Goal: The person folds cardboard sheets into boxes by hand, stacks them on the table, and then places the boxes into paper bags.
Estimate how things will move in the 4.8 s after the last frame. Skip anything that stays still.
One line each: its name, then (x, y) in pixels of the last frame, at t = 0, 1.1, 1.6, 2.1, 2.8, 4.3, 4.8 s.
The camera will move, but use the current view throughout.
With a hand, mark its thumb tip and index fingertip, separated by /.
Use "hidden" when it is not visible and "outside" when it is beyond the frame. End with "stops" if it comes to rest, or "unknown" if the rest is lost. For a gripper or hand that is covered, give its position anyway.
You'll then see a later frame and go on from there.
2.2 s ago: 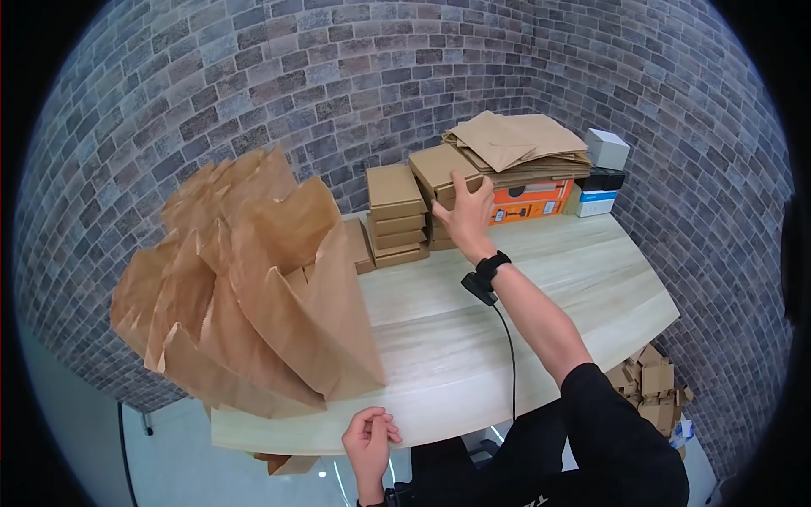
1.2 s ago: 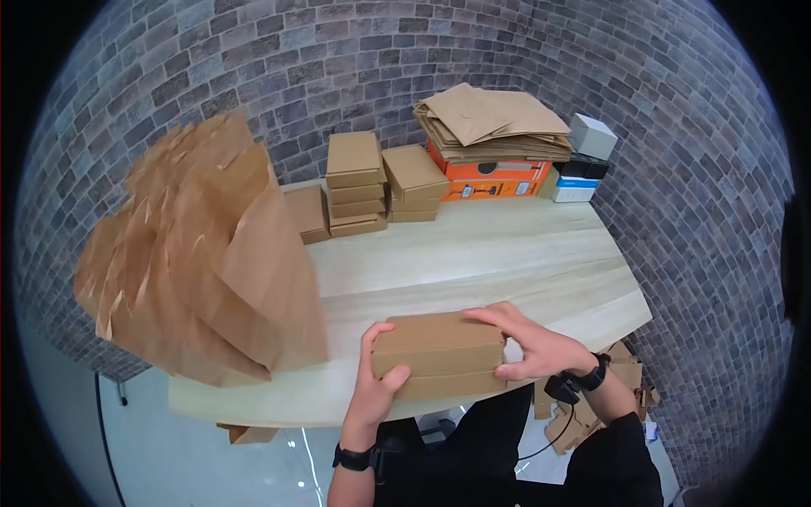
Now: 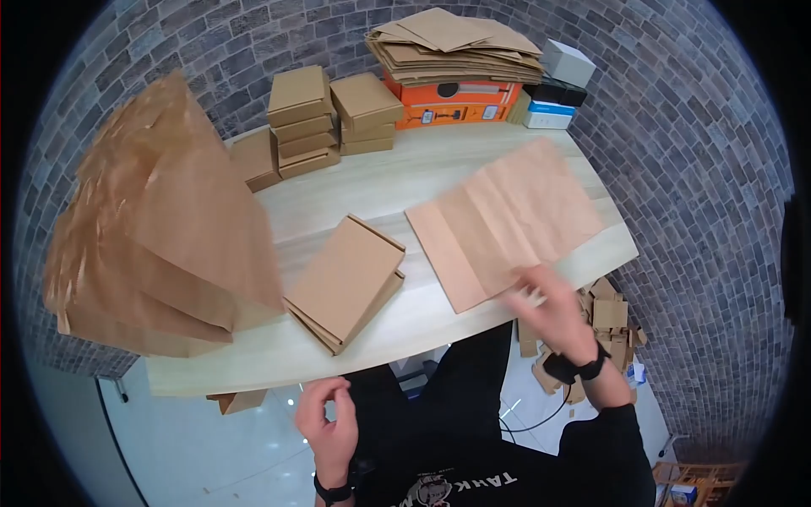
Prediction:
brown paper bag: (504, 224) (508, 229) (578, 226) (599, 216) (485, 272) (523, 251) (519, 245)
left hand: (341, 392)/(339, 381) (470, 328)/(466, 304) (472, 337)/(474, 318) (462, 342)/(466, 331) unknown
right hand: (514, 294)/(518, 281) (569, 209)/(558, 209) (641, 212)/(634, 214) (584, 251)/(590, 220) (512, 344)/(505, 324) (576, 233)/(569, 219) (569, 233)/(566, 223)

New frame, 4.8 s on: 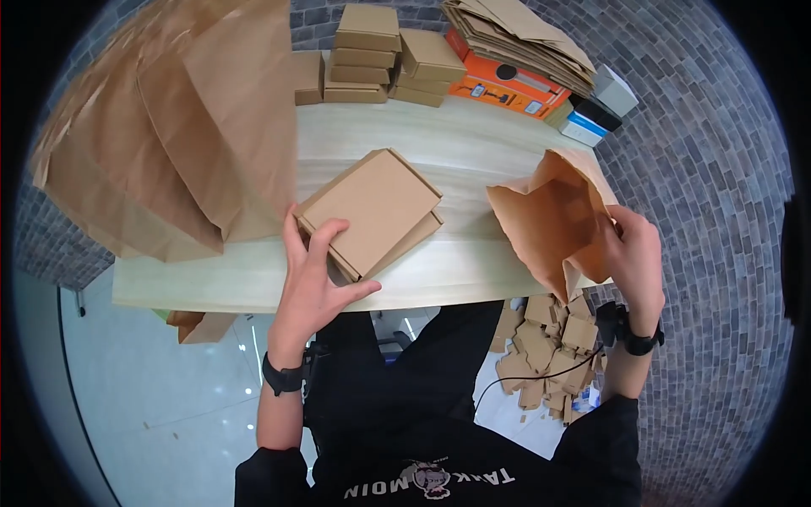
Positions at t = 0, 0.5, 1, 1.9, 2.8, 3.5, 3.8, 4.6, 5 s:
pair of cardboard boxes: (371, 213) (381, 212) (383, 220) (393, 219) (524, 237) hidden hidden hidden hidden
brown paper bag: (555, 222) (546, 223) (550, 224) (556, 227) (546, 191) (588, 194) (572, 234) (385, 100) (340, 89)
left hand: (370, 285)/(341, 219) (372, 279)/(347, 219) (362, 287)/(342, 226) (370, 279)/(354, 223) (509, 264)/(472, 201) (401, 235)/(404, 212) (494, 354)/(456, 249) (367, 390)/(370, 380) (343, 369)/(350, 363)
right hand: (608, 221)/(604, 213) (599, 216)/(598, 216) (606, 218)/(602, 212) (611, 223)/(610, 222) (601, 229)/(598, 205) (679, 143)/(677, 155) (667, 250)/(652, 234) (384, 216)/(389, 176) (517, 70)/(514, 64)

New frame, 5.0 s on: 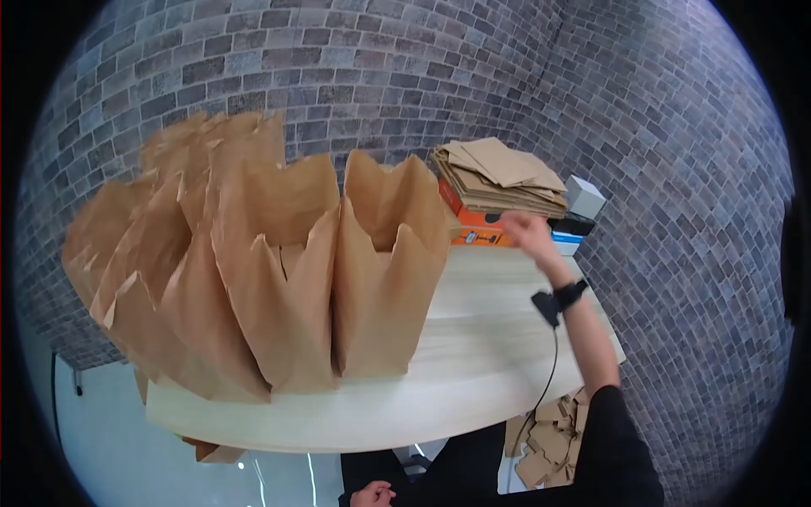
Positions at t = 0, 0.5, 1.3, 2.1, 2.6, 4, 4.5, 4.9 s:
brown paper bag: (504, 164) (521, 162) (481, 415) (530, 434) (621, 325) (541, 362) (581, 335) (575, 328)
left hand: (386, 490)/(391, 485) (402, 484)/(404, 478) (457, 465)/(459, 454) (476, 456)/(477, 432) (494, 405)/(501, 396) (564, 389)/(565, 372) (456, 291)/(447, 287) (403, 267)/(393, 258)
right hand: (506, 226)/(503, 218) (555, 161)/(558, 165) (566, 376)/(565, 371) (590, 439)/(585, 418) (583, 315)/(588, 319) (566, 412)/(566, 381) (580, 319)/(580, 303) (566, 325)/(569, 318)

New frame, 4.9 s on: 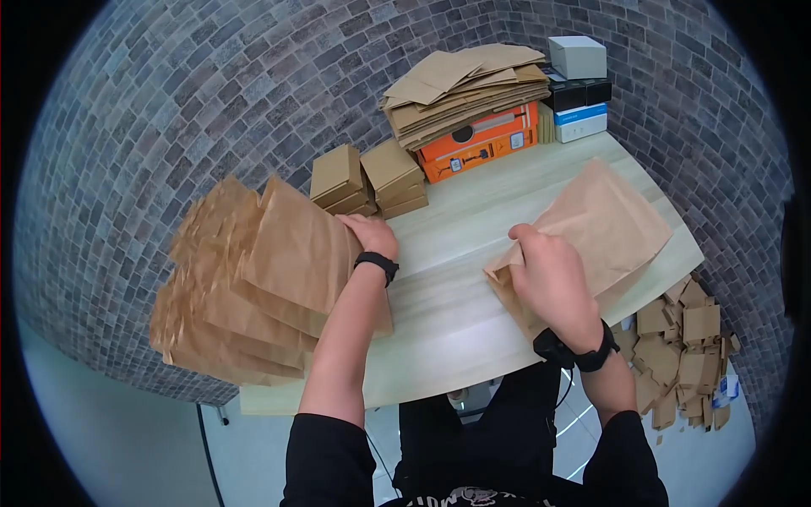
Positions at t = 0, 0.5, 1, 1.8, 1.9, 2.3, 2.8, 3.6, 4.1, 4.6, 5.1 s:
brown paper bag: (585, 243) (590, 240) (582, 253) (568, 279) (566, 283) (554, 291) (521, 271) (343, 260) (373, 229) (596, 154) (624, 131)
pair of cardboard boxes: (393, 171) (393, 171) (388, 167) (406, 216) (422, 258) (498, 324) (493, 314) hidden hidden hidden hidden
left hand: (376, 233)/(370, 228) (414, 184)/(386, 176) (413, 180)/(387, 165) (412, 251)/(369, 237) (412, 316)/(379, 285) (449, 368)/(440, 335) (423, 368)/(389, 326) (410, 350)/(374, 322) (420, 351)/(404, 325) (419, 355)/(417, 339) (403, 357)/(402, 346)
right hand: (521, 258)/(525, 247) (517, 266)/(525, 253) (547, 275)/(536, 245) (566, 237)/(551, 213) (573, 230)/(560, 207) (553, 250)/(550, 244) (498, 196)/(516, 192) (551, 175)/(485, 176) (461, 296)/(462, 293) (619, 235)/(625, 248) (647, 206)/(646, 201)

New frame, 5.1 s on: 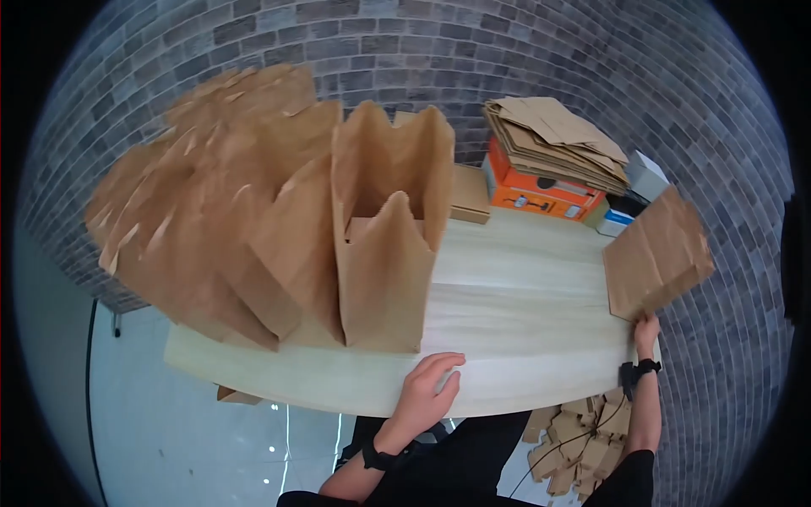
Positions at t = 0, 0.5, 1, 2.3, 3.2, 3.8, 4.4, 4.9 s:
brown paper bag: (390, 234) (379, 233) (536, 257) (640, 255) stops
brown paper bag: (655, 253) (697, 252) stops
brown paper bag: (555, 124) (555, 124) (555, 124) (560, 124) (490, 330) (475, 347) (604, 323) (462, 328)
left hand: (455, 374)/(461, 363) (375, 342)/(352, 311) (453, 373)/(451, 342) (436, 374)/(441, 367) (417, 371)/(417, 352) (392, 374)/(397, 351) (435, 374)/(442, 362) (459, 362)/(465, 338)
right hand: (643, 314)/(642, 310) (445, 356)/(452, 330) (533, 339)/(532, 339) (590, 126)/(597, 139) (443, 432)/(441, 430) (558, 351)/(545, 339) (593, 359)/(591, 338) (461, 381)/(451, 347)

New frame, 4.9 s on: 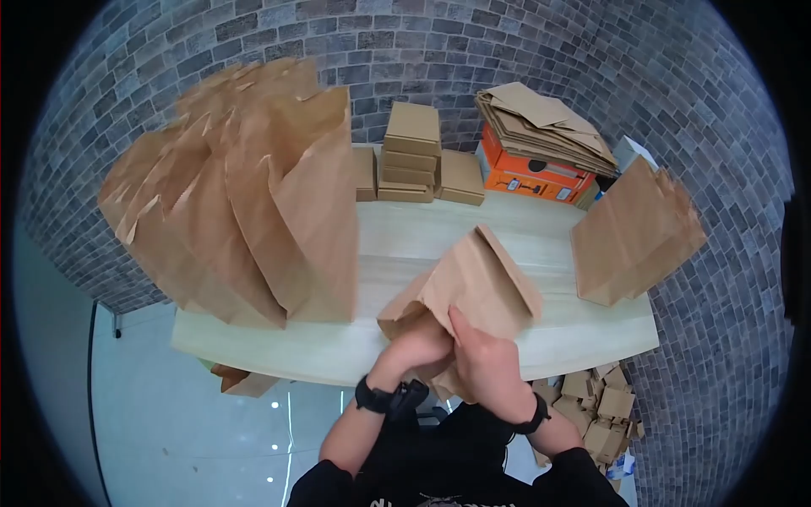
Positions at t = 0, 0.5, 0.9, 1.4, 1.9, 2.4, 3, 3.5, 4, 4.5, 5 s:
brown paper bag: (463, 298) (466, 307) (553, 251) (559, 253) (563, 250) (578, 249) (564, 220) (604, 229) (584, 234) stops
pair of cardboard boxes: (412, 131) (412, 131) (412, 131) (414, 129) (416, 122) (488, 228) (536, 243) hidden hidden hidden hidden
brown paper bag: (532, 106) (532, 106) (532, 106) (532, 106) (532, 106) (532, 106) (532, 106) (532, 106) (528, 103) (514, 85) (526, 232)
left hand: (461, 327)/(466, 305) (505, 321)/(510, 291) (516, 322)/(520, 308) (448, 148)/(421, 118) (443, 143)/(423, 115) (500, 319)/(519, 228) (493, 216)/(481, 161) (570, 307)/(557, 257) (495, 285)/(500, 277) (480, 248)/(481, 245) (442, 289)/(451, 277)
right hand: (465, 343)/(454, 309) (458, 401)/(440, 357) (555, 290)/(562, 257) (565, 280)/(567, 243) (590, 251)/(589, 218) (611, 195)/(599, 177) (621, 174)/(613, 175) (653, 177)/(650, 174) (550, 108)/(574, 121) (541, 79)/(547, 80) (534, 327)/(528, 318)

